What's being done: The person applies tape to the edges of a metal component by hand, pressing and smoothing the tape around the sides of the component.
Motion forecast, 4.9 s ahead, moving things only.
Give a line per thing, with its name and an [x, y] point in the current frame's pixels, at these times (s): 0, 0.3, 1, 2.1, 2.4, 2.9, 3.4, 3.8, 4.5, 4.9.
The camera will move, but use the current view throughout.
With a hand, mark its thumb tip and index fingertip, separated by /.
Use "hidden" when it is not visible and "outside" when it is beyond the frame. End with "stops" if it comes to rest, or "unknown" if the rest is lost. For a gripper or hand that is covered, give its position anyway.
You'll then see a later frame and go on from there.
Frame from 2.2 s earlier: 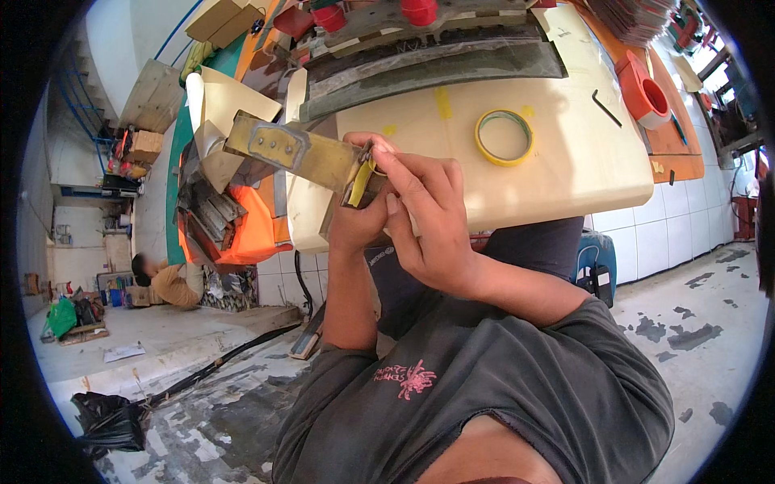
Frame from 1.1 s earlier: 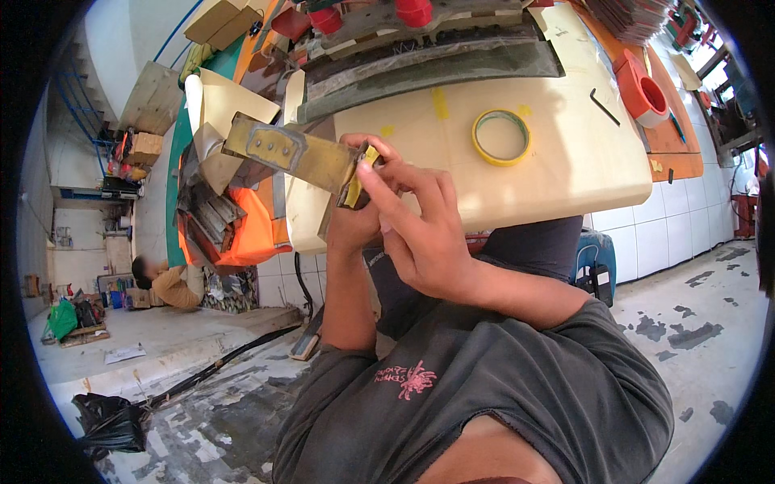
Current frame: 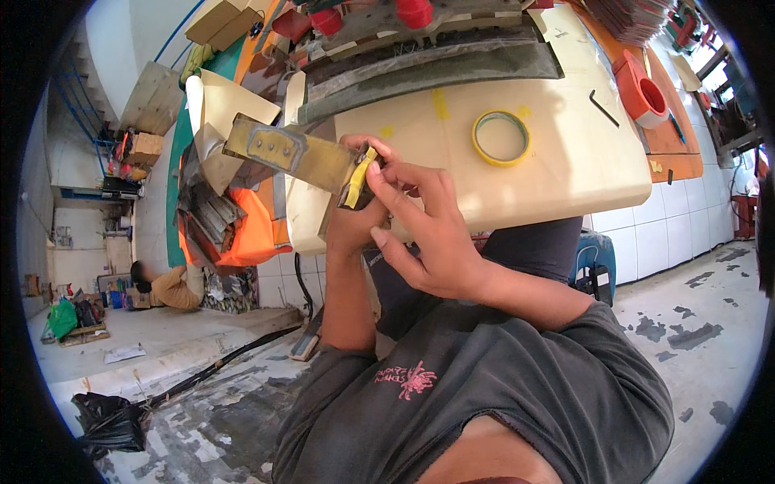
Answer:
brass metal frame with taped film: [329, 172] [330, 171] [330, 169] [329, 171] [329, 170] [308, 186] [292, 216] [298, 227] [324, 200] [322, 196]
left hand: [400, 172]/[383, 149] [404, 169]/[373, 122] [413, 171]/[381, 123] [400, 172]/[382, 135] [401, 168]/[383, 137] [341, 163]/[316, 145] [215, 161]/[211, 128] [200, 185]/[198, 150] [236, 128]/[241, 106] [238, 120]/[246, 99]
right hand: [391, 227]/[376, 168] [388, 218]/[386, 150] [382, 218]/[375, 146] [366, 263]/[347, 204] [379, 249]/[356, 195] [398, 191]/[382, 152] [352, 196]/[328, 190] [366, 180]/[348, 174] [408, 205]/[399, 205] [363, 205]/[340, 201]

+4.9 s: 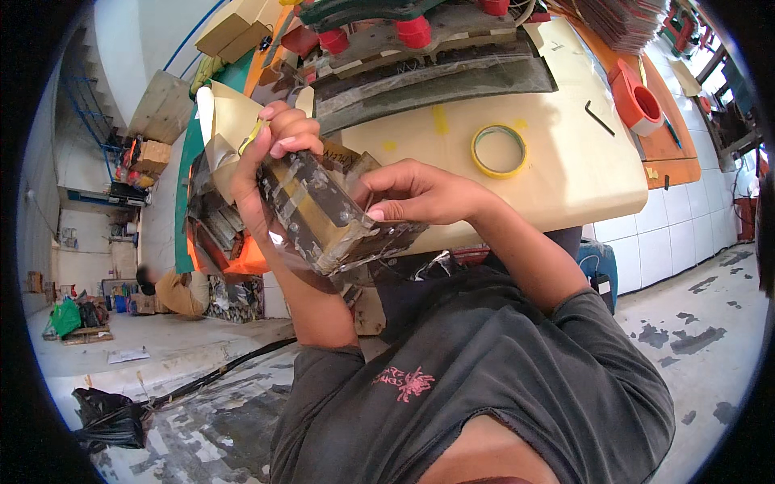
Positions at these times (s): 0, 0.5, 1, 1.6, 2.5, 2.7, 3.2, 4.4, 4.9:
brass metal frame with taped film: [329, 206] [330, 199] [332, 194] [326, 194] [327, 188] [327, 187] [329, 188] [320, 180] [324, 171]
left hand: [253, 133]/[260, 114] [259, 132]/[261, 114] [269, 123]/[269, 105] [275, 122]/[279, 107] [272, 120]/[278, 106] [273, 116]/[277, 107] [261, 117]/[279, 105] [221, 166]/[286, 136] [232, 176]/[287, 150]
right hand: [367, 214]/[346, 211] [390, 207]/[398, 213] [391, 207]/[371, 210] [389, 212]/[382, 227] [387, 214]/[400, 219] [387, 199]/[408, 211] [390, 202]/[405, 216] [385, 199]/[411, 216] [378, 186]/[404, 204]

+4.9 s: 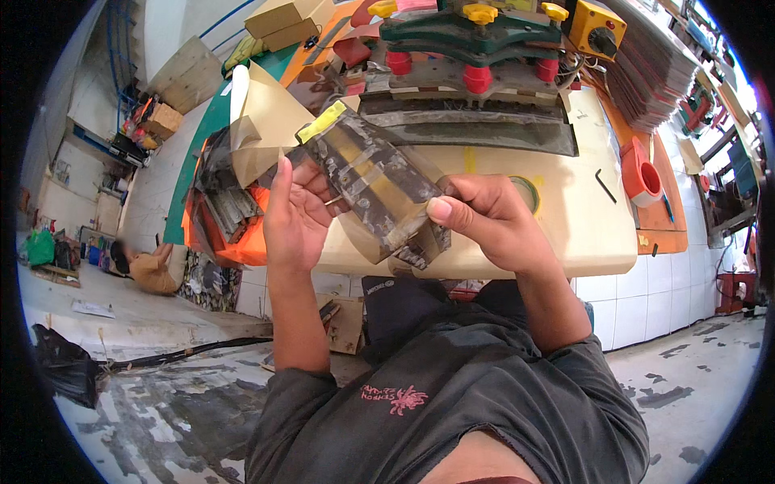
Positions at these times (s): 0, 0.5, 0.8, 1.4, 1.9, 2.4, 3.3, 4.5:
brass metal frame with taped film: [373, 179] [375, 177] [372, 178] [358, 185] [342, 177] [359, 195] [375, 194] [374, 194]
red tape dispenser: [641, 173] [641, 173] [641, 173] [641, 173] [641, 173] [641, 173] [641, 171] [623, 229]
left hand: [274, 158]/[333, 149] [362, 268]/[379, 211] [292, 207]/[354, 168] [319, 171]/[332, 149] [345, 200]/[337, 172] [392, 232]/[390, 223] [411, 240]/[402, 221] [378, 259]/[362, 224]
right hand: [431, 204]/[442, 227] [432, 202]/[438, 225] [431, 202]/[435, 226] [410, 227]/[404, 232] [411, 219]/[403, 204] [431, 228]/[427, 216] [637, 169]/[646, 170] [638, 269]/[609, 211]

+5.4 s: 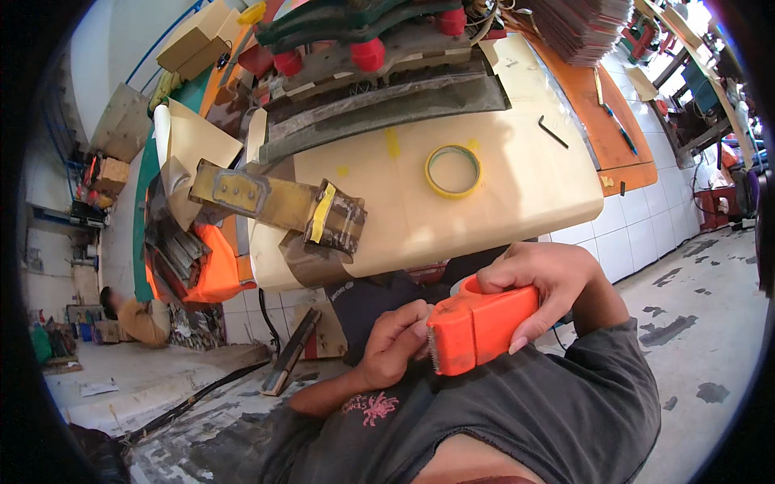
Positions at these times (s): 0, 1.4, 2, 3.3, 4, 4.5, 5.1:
red tape dispenser: [482, 324] [482, 305] [493, 283] [551, 151] stops
strip of clear tape: hidden hidden hidden [404, 269] [389, 273] [383, 207] [349, 222]
left hand: [420, 320]/[430, 334] [430, 315]/[416, 327] [405, 303]/[408, 297] [402, 292]/[398, 281] [394, 296]/[386, 276] [328, 283]/[327, 274] [343, 241]/[317, 223]
right hand: [514, 352]/[508, 307] [489, 339]/[502, 299] [503, 301]/[517, 264] [414, 261]/[416, 252] [397, 269]/[397, 260] [401, 203]/[404, 197] [351, 211]/[351, 204]

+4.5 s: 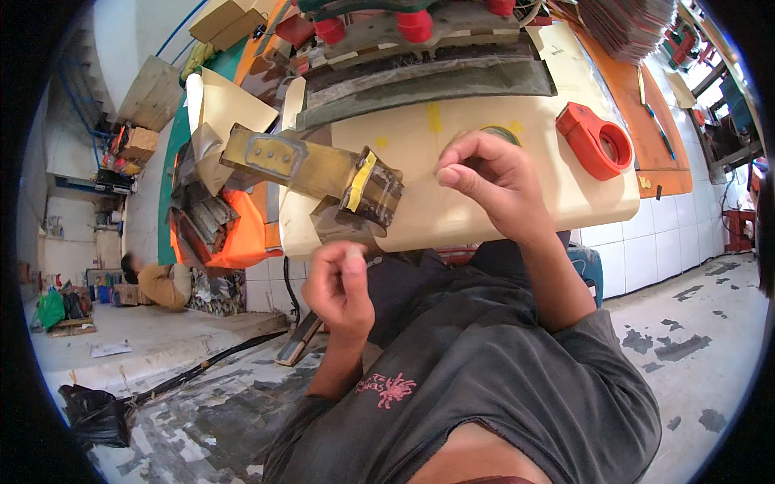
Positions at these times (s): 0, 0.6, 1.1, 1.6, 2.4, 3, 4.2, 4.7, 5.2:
strip of clear tape: [423, 180] [385, 193] [372, 187] [370, 183] [378, 196] [396, 187] [383, 192] [379, 203] [375, 202]
left hand: [359, 255]/[358, 246] [377, 212]/[351, 192] [369, 198]/[351, 186] [363, 194]/[352, 184] [371, 205]/[354, 198] [348, 214]/[343, 194] [364, 219]/[354, 206] [371, 211]/[359, 204] [376, 206]/[368, 204]
right hand: [441, 177]/[444, 171] [389, 182]/[389, 174] [383, 186]/[384, 175] [385, 187]/[388, 173] [399, 192]/[406, 185] [417, 191]/[418, 182] [400, 187]/[402, 179] [396, 201]/[396, 193] [390, 197]/[391, 191]

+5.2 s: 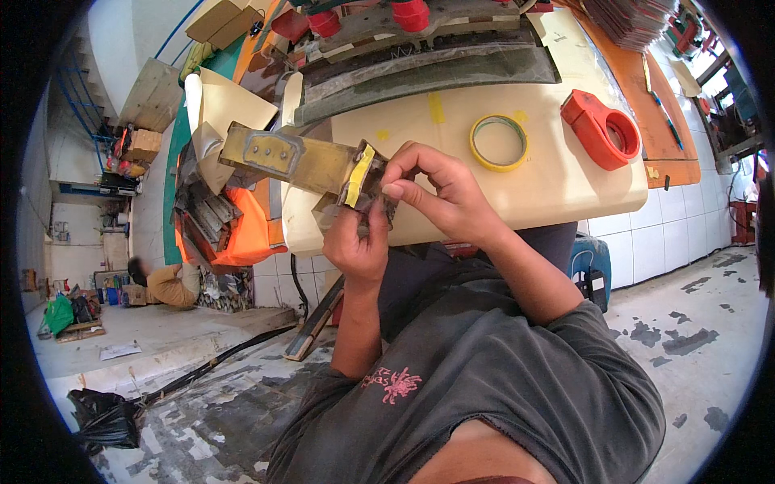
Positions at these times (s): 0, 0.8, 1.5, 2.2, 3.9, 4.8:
brass metal frame with taped film: [327, 169] [327, 169] [328, 168] [328, 168] [328, 170] [292, 231]
left hand: [378, 200]/[370, 198] [377, 202]/[370, 200] [379, 206]/[368, 202] [358, 206]/[365, 203] [381, 205]/[367, 197] [269, 263]/[274, 231]
right hand: [392, 191]/[393, 184] [373, 207]/[387, 182] [373, 205]/[390, 176] [375, 205]/[392, 173] [408, 220]/[375, 196] [406, 257]/[372, 187]

